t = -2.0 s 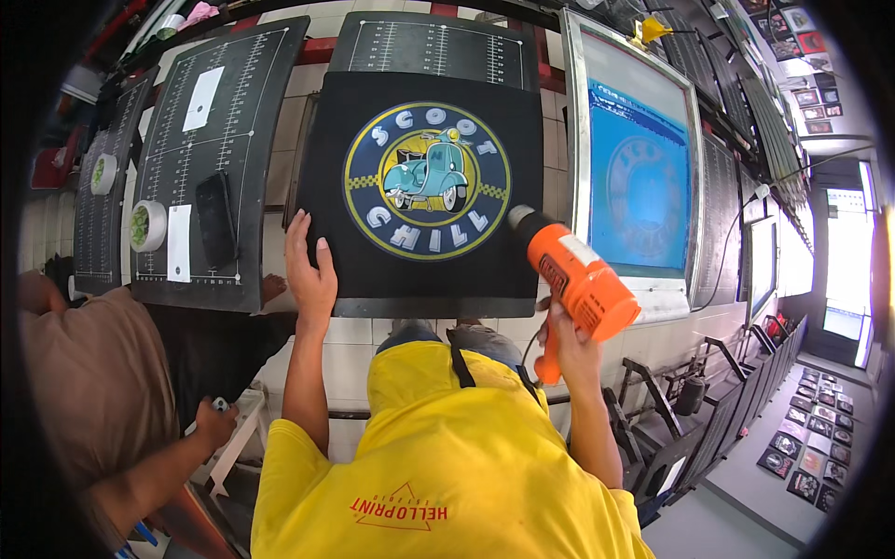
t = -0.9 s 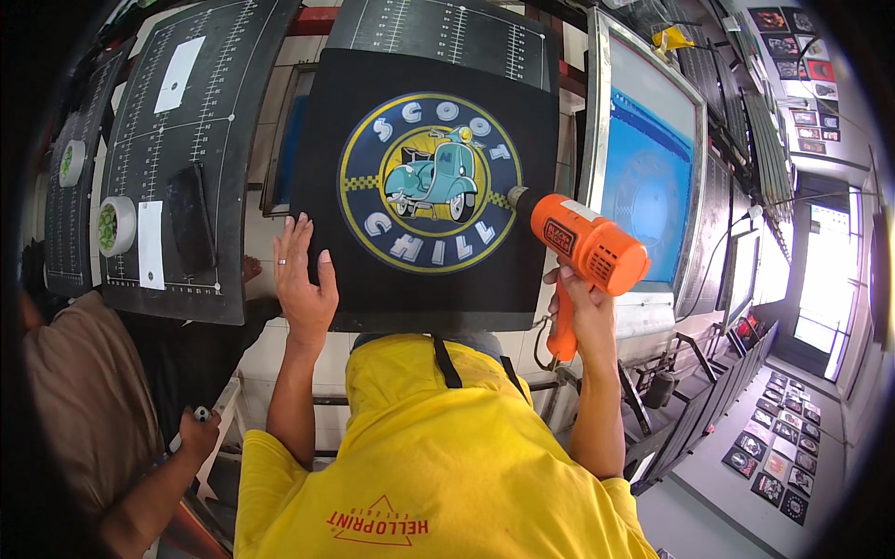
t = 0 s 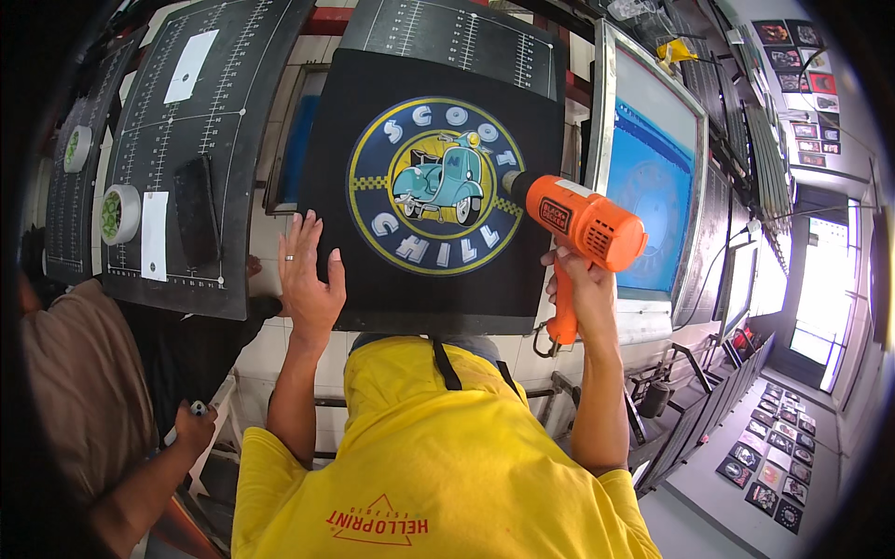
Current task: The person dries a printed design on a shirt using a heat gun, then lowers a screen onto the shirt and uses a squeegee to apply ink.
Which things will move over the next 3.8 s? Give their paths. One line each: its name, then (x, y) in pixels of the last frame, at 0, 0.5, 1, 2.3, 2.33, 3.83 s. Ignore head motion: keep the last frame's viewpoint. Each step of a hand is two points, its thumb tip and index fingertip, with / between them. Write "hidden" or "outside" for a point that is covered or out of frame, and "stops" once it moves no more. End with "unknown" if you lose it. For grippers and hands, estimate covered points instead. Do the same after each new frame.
orange heat gun: (580, 226) (580, 219) (583, 208) (539, 325) (542, 322) (457, 213)
left hand: (330, 251)/(320, 220) (331, 251)/(322, 221) (339, 253)/(331, 225) (365, 273)/(364, 255) stops
right hand: (561, 249)/(557, 240) (557, 242)/(553, 234) (556, 234)/(552, 229) (518, 364)/(523, 342) (516, 365)/(521, 343) (436, 265)/(444, 238)

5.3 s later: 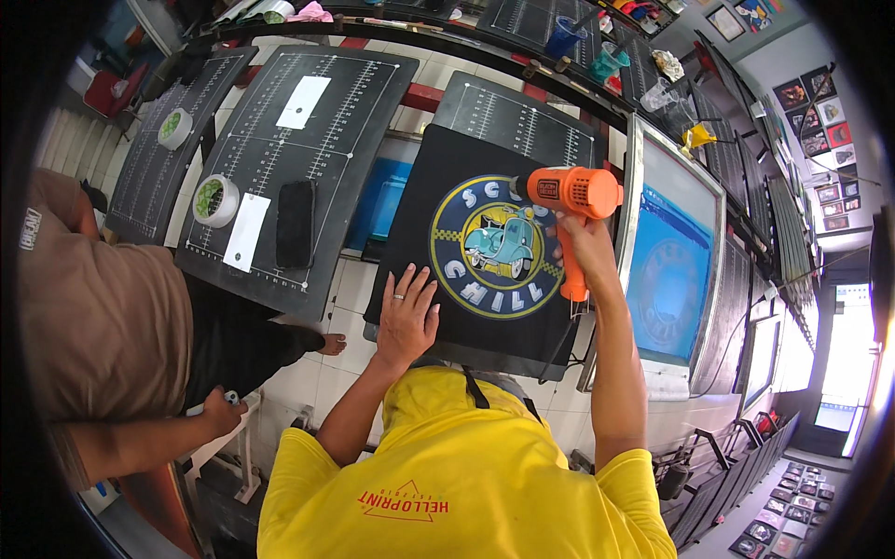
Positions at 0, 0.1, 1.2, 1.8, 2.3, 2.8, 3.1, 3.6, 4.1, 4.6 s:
orange heat gun: (573, 196) (586, 200) (541, 383) (679, 483) (723, 399) (719, 353) (719, 351) (730, 361) stops
blue printing screen with metal frame and squeegee: (668, 266) (668, 266) (668, 266) (668, 266) (668, 266) (661, 281) (662, 286) (661, 280) (644, 267) (639, 273)
right hand: (561, 214)/(556, 212) (567, 219)/(563, 218) (523, 413)/(534, 374) (657, 498)/(664, 491) (714, 410)/(726, 406) (713, 369)/(725, 362) (712, 364)/(726, 358) (712, 363)/(716, 357) (690, 335)/(689, 328) (688, 349)/(686, 343)

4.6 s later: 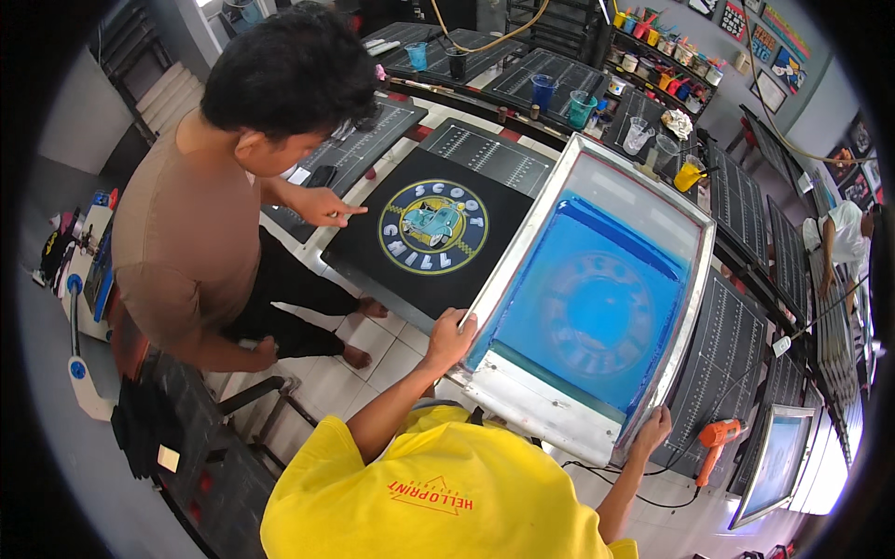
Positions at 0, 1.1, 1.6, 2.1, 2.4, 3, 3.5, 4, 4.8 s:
orange heat gun: (719, 436) (719, 436) (719, 436) (719, 436) (719, 436) (718, 440) (717, 433) (716, 435) (674, 427)
blue printing screen with metal frame and squeegee: (590, 296) (456, 204) (454, 202) (455, 204) (461, 213) stops
left hand: (472, 318)/(469, 317) (342, 214)/(338, 228) (345, 208)/(340, 222) (343, 210)/(341, 218) (325, 210)/(326, 207) (431, 271)/(417, 245) (535, 332)/(540, 315) (527, 345)/(529, 319) (536, 357)/(541, 333)
right hand: (658, 408)/(659, 403) (524, 302)/(529, 297) (520, 299)/(526, 295) (511, 302)/(521, 294) (567, 351)/(581, 337) (710, 452)/(722, 451) (700, 449)/(719, 445) (710, 450)/(722, 449) (654, 442)/(653, 438)

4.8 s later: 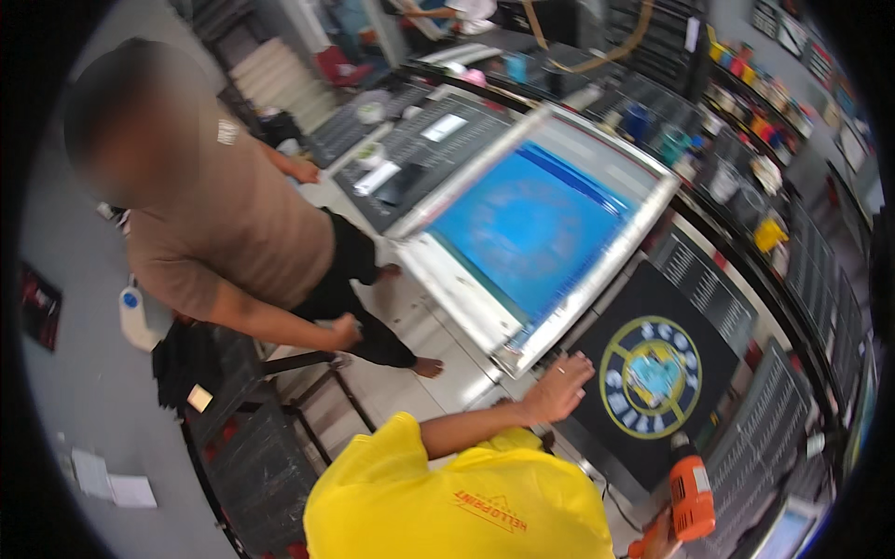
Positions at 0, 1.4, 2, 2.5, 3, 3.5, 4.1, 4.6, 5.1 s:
orange heat gun: (689, 495) (675, 468) (669, 463) (678, 458) (683, 451) (688, 445) (692, 439) (693, 435) (699, 433)
right hand: (666, 505)/(667, 500) (651, 494)/(656, 489) (653, 488)/(660, 482) (657, 485)/(665, 479) (661, 478)/(667, 473) (666, 473)/(672, 468) (679, 461)/(683, 456) (680, 458)/(683, 455) (684, 456)/(688, 450)

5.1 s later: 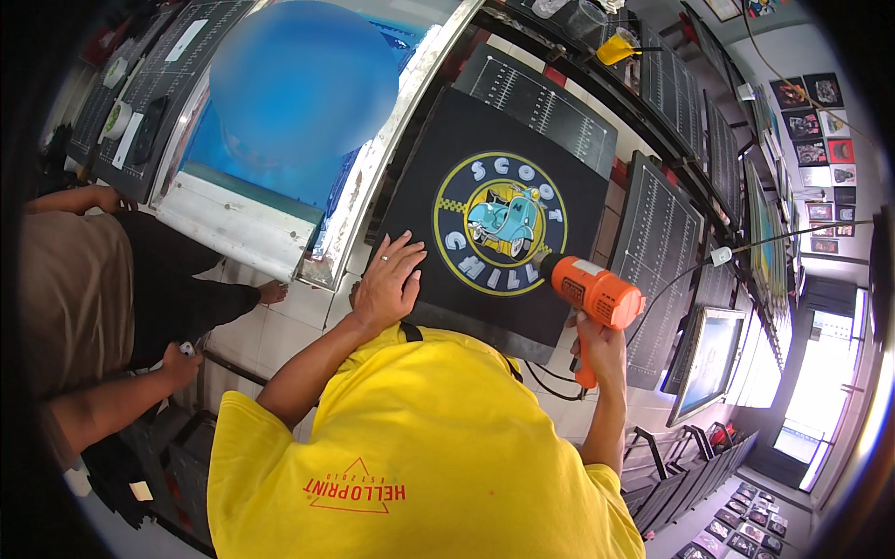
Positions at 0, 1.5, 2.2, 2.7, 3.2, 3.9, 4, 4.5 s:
orange heat gun: (594, 293) (614, 304) (616, 277) (614, 265) (607, 253) (603, 240) (596, 243) (595, 230)
right hand: (581, 313)/(582, 303) (595, 325)/(594, 316) (598, 297)/(600, 291) (597, 284)/(595, 282) (588, 275)/(589, 268) (585, 263)/(584, 260) (585, 263)/(583, 261) (588, 251)/(585, 245)

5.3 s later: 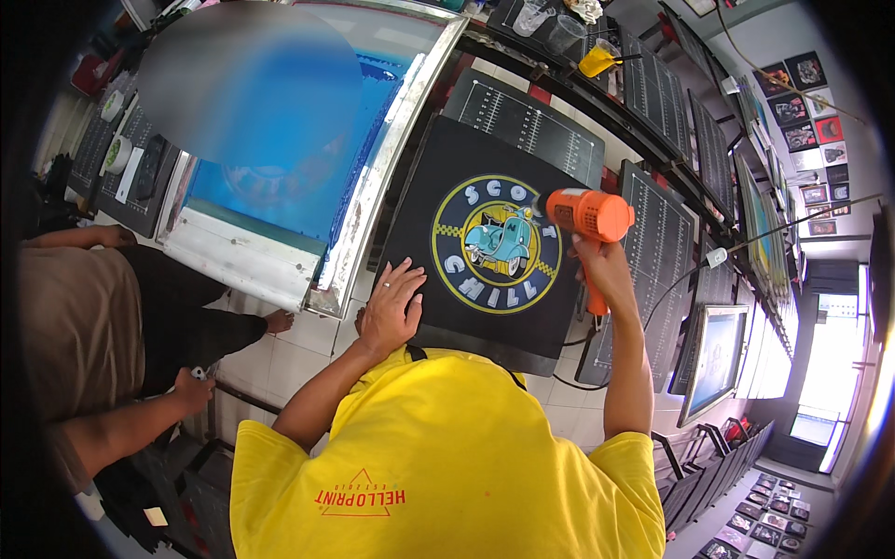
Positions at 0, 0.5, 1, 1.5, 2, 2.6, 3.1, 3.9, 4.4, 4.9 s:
orange heat gun: (587, 217) (578, 207) (559, 200) (552, 197) (535, 197) (507, 203) (492, 204) (492, 231) (501, 244) (501, 272)
right hand: (575, 239)/(575, 234) (566, 229)/(566, 231) (548, 229)/(548, 226) (539, 225)/(541, 226) (525, 227)/(528, 221) (505, 232)/(505, 226) (492, 235)/(492, 226) (492, 265)/(491, 250) (500, 281)/(500, 261) (508, 301)/(506, 280)

